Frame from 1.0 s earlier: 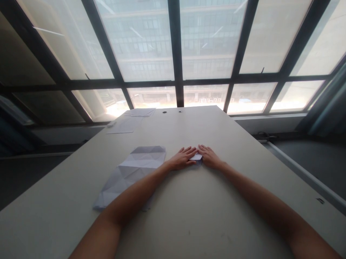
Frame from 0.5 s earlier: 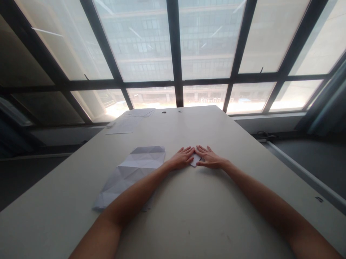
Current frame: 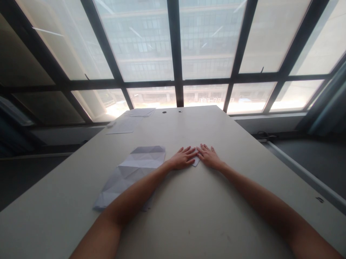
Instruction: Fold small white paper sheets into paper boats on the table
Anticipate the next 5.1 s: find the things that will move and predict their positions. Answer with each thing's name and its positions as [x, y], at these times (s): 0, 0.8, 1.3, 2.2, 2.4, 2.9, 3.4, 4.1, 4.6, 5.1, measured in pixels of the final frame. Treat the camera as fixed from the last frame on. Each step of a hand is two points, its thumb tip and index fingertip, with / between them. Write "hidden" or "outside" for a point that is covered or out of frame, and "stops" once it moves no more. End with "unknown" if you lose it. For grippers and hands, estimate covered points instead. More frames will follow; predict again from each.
right hand: [197, 154]/[197, 148] [195, 157]/[192, 152] [198, 154]/[196, 150] [201, 152]/[200, 149] [200, 154]/[199, 149] [199, 152]/[200, 146] [202, 152]/[199, 151] [198, 155]/[194, 155] [198, 155]/[196, 153] [196, 156]/[196, 148]

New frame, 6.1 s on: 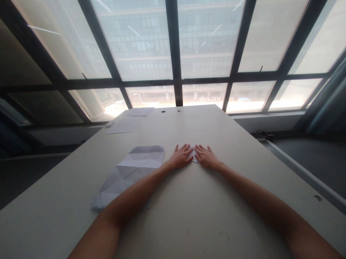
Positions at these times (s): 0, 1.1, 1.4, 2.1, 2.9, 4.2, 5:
left hand: [193, 157]/[194, 149] [193, 158]/[196, 149] [190, 155]/[192, 148] [184, 150]/[186, 149] [196, 160]/[193, 148] [191, 152]/[193, 154] [187, 151]/[191, 145]
right hand: [196, 155]/[194, 147] [193, 158]/[194, 147] [196, 156]/[195, 147] [196, 157]/[192, 150] [196, 154]/[197, 154] [199, 151]/[197, 153] [202, 149]/[200, 146]

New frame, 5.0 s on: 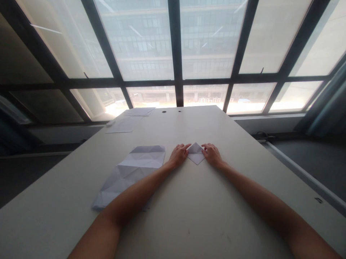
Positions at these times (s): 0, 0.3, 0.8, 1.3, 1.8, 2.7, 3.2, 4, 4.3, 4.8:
left hand: [187, 151]/[191, 145] [190, 154]/[195, 150] [193, 154]/[194, 156] [193, 155]/[195, 148] [194, 156]/[194, 148] [190, 152]/[190, 146] [188, 152]/[190, 146] [187, 151]/[189, 152] [188, 152]/[189, 154] [190, 154]/[191, 150]
right hand: [203, 150]/[201, 147] [202, 151]/[199, 151] [198, 154]/[194, 152] [194, 157]/[190, 150] [196, 153]/[198, 147] [194, 156]/[191, 152] [194, 157]/[192, 152] [195, 155]/[194, 155] [193, 157]/[197, 159] [194, 156]/[191, 158]

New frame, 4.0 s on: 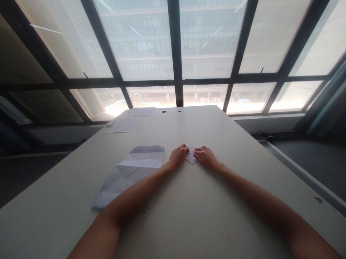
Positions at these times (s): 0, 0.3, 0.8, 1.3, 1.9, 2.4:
left hand: [187, 151]/[189, 152] [187, 152]/[189, 154] [190, 154]/[191, 150] [194, 157]/[198, 155] stops
right hand: [194, 155]/[193, 155] [193, 157]/[197, 159] [194, 156]/[191, 158] [195, 155]/[193, 151] [194, 155]/[192, 149] [197, 152]/[197, 146]

